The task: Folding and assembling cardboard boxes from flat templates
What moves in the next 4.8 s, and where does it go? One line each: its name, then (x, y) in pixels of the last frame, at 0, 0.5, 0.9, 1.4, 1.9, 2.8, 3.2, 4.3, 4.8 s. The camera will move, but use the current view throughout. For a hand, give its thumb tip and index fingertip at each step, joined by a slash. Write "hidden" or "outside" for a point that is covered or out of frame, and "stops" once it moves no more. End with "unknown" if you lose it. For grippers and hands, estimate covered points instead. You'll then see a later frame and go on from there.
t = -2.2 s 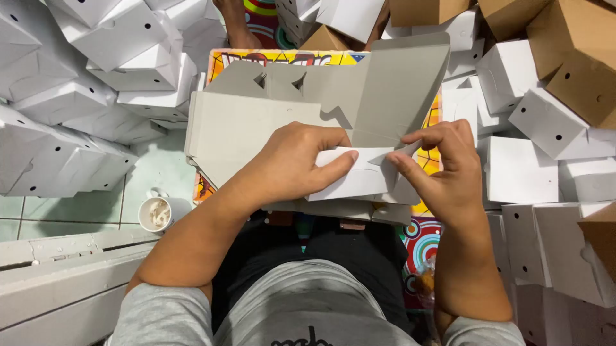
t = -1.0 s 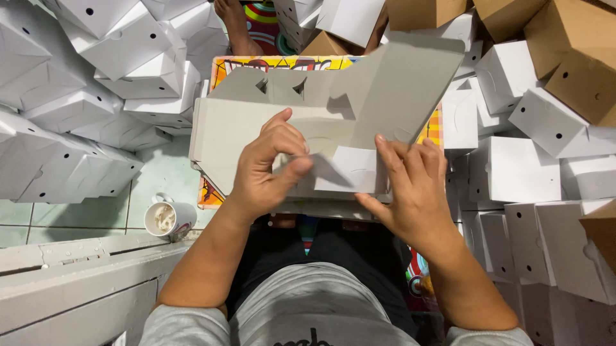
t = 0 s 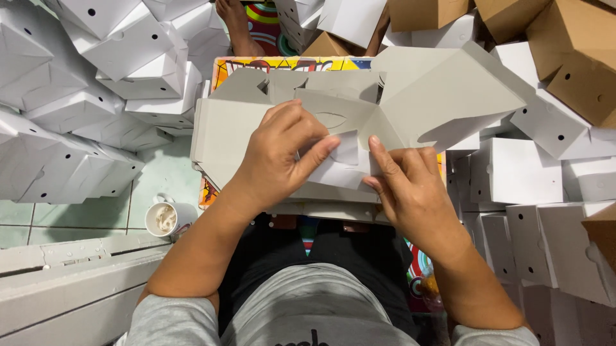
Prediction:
white cardboard box: (366, 130) (370, 130) (375, 128) (354, 116) (357, 124) (341, 135) (349, 161) (365, 176) (361, 175)
left hand: (332, 141)/(325, 141) (355, 159)/(346, 154) (353, 164)/(326, 107) (260, 145)/(326, 115) (295, 145)/(344, 136) (318, 156)/(350, 137) (357, 231)/(299, 132) (368, 236)/(341, 158) (371, 237)/(342, 155)
right hand: (369, 174)/(375, 141) (389, 163)/(384, 139) (392, 165)/(395, 146) (412, 192)/(418, 192) (407, 166)/(436, 152) (378, 187)/(388, 164) (385, 195)/(399, 142) (428, 166)/(401, 162) (409, 191)/(393, 158)

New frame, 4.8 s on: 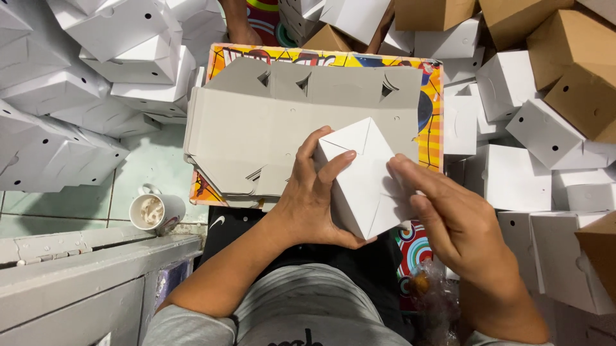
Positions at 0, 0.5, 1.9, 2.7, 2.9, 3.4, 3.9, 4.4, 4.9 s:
white cardboard box: (366, 178) (357, 184) (385, 153) (390, 151) (392, 152) (372, 159) outside outside outside
white cardboard box: (294, 123) (294, 123) (294, 123) (294, 123) (294, 123) (294, 123) (294, 123) (294, 123) (312, 127)
left hand: (370, 240)/(349, 158) (342, 212)/(333, 115) (371, 222)/(334, 123) (362, 188)/(359, 135) (378, 186)/(358, 133) (338, 151)/(322, 106) (348, 170)/(320, 116) (357, 206)/(356, 183) (354, 210)/(351, 183)
right hand: (416, 198)/(402, 163) (380, 236)/(392, 143) (366, 212)/(417, 132) (367, 196)/(394, 149) (368, 194)/(393, 152) (404, 202)/(421, 149) outside (469, 138)/(474, 122) (409, 150)/(411, 142)

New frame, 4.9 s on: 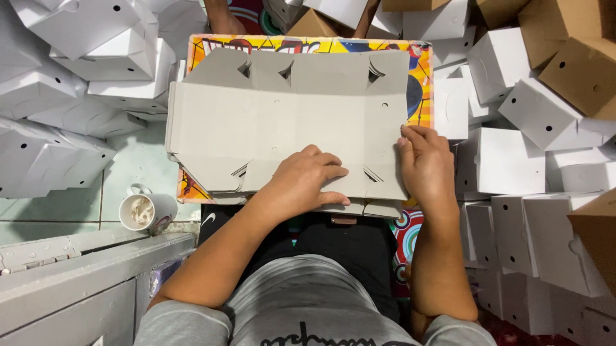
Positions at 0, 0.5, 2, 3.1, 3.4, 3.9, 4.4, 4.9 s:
white cardboard box: (291, 123) (279, 120) (334, 114) (290, 132) (286, 130) (271, 127) (283, 130) (296, 129)
left hand: (346, 203)/(343, 175) (350, 203)/(345, 176) (322, 188)/(332, 173) (331, 150)/(329, 150) (338, 153)/(335, 156) (343, 156)/(339, 158) (357, 156)/(352, 156) (293, 164)/(283, 130)
right hand: (400, 139)/(402, 130) (393, 133)/(408, 116) (455, 84)/(462, 56) (407, 180)/(397, 180) (389, 160)/(383, 162) (383, 160)/(380, 168) (379, 164)/(381, 169) (404, 163)/(411, 156)

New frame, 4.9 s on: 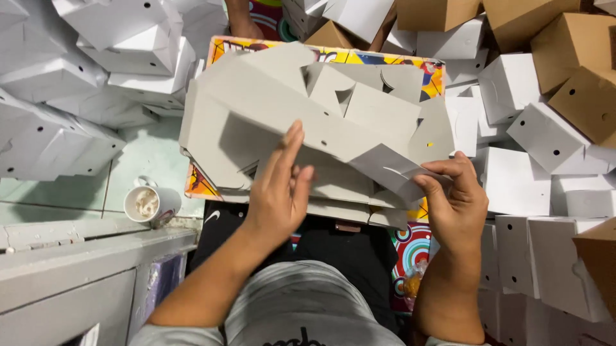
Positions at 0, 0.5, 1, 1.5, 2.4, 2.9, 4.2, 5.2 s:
white cardboard box: (332, 130) (367, 121) (375, 122) (374, 124) (384, 128) (345, 129) (364, 170) (363, 177)
left hand: (310, 167)/(304, 132) (365, 163)/(371, 141) (373, 169)/(382, 148) (378, 168)/(378, 156) (375, 192)/(371, 170) (281, 134)/(292, 148) (349, 156)/(344, 173) (365, 180)/(348, 192)
right hand: (416, 175)/(424, 169) (397, 169)/(403, 164) (396, 174)/(403, 167) (398, 177)/(407, 180) (373, 192)/(391, 175) (472, 172)/(494, 118) (408, 183)/(405, 145) (384, 202)/(380, 174)

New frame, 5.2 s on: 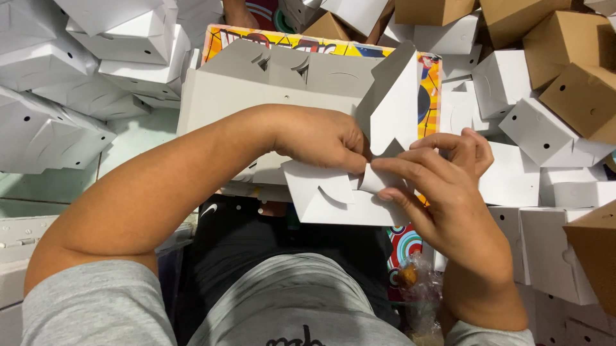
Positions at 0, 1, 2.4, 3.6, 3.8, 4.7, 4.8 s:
white cardboard box: (361, 168) (363, 167) (366, 173) (373, 124) (376, 122) (353, 166) (362, 161)
left hand: (362, 171)/(345, 184) (328, 173)/(330, 167) (354, 162)/(355, 158) (307, 145)/(341, 124) (315, 147)/(348, 124) (343, 196)/(339, 134) (354, 231)/(306, 122)
right hand: (382, 192)/(377, 165) (364, 234)/(389, 167) (366, 238)/(402, 172) (418, 177)/(452, 165) (395, 168)/(435, 149) (448, 222)/(406, 198) (457, 213)/(428, 169)

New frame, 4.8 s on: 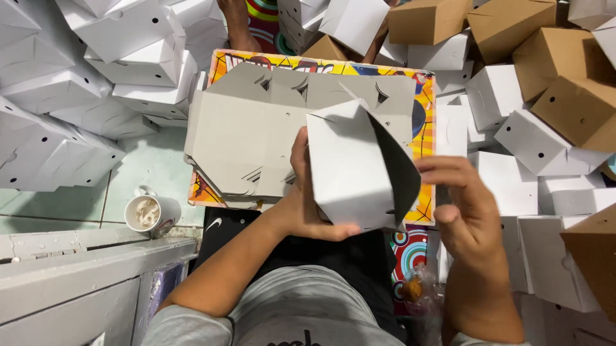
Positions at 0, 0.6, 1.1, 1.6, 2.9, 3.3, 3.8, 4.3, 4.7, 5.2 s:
white cardboard box: (358, 168) (369, 176) (371, 182) (376, 182) (383, 168) (386, 167) (389, 161) (363, 166) (383, 146) hidden
left hand: (354, 237)/(305, 133) (355, 226)/(323, 162) (362, 225)/(328, 171) (364, 239)/(326, 155) (360, 223)/(337, 145) (354, 227)/(343, 150) (363, 228)/(346, 151) (339, 184)/(309, 116) (347, 200)/(314, 128) (347, 202)/(332, 146)
right hand: (449, 214)/(421, 175) (429, 168)/(399, 162) (432, 185)/(417, 166) (430, 222)/(429, 156) (361, 225)/(436, 166) (367, 218)/(434, 165) (371, 217)/(423, 164) (391, 203)/(412, 165) (415, 188)/(422, 152) outside

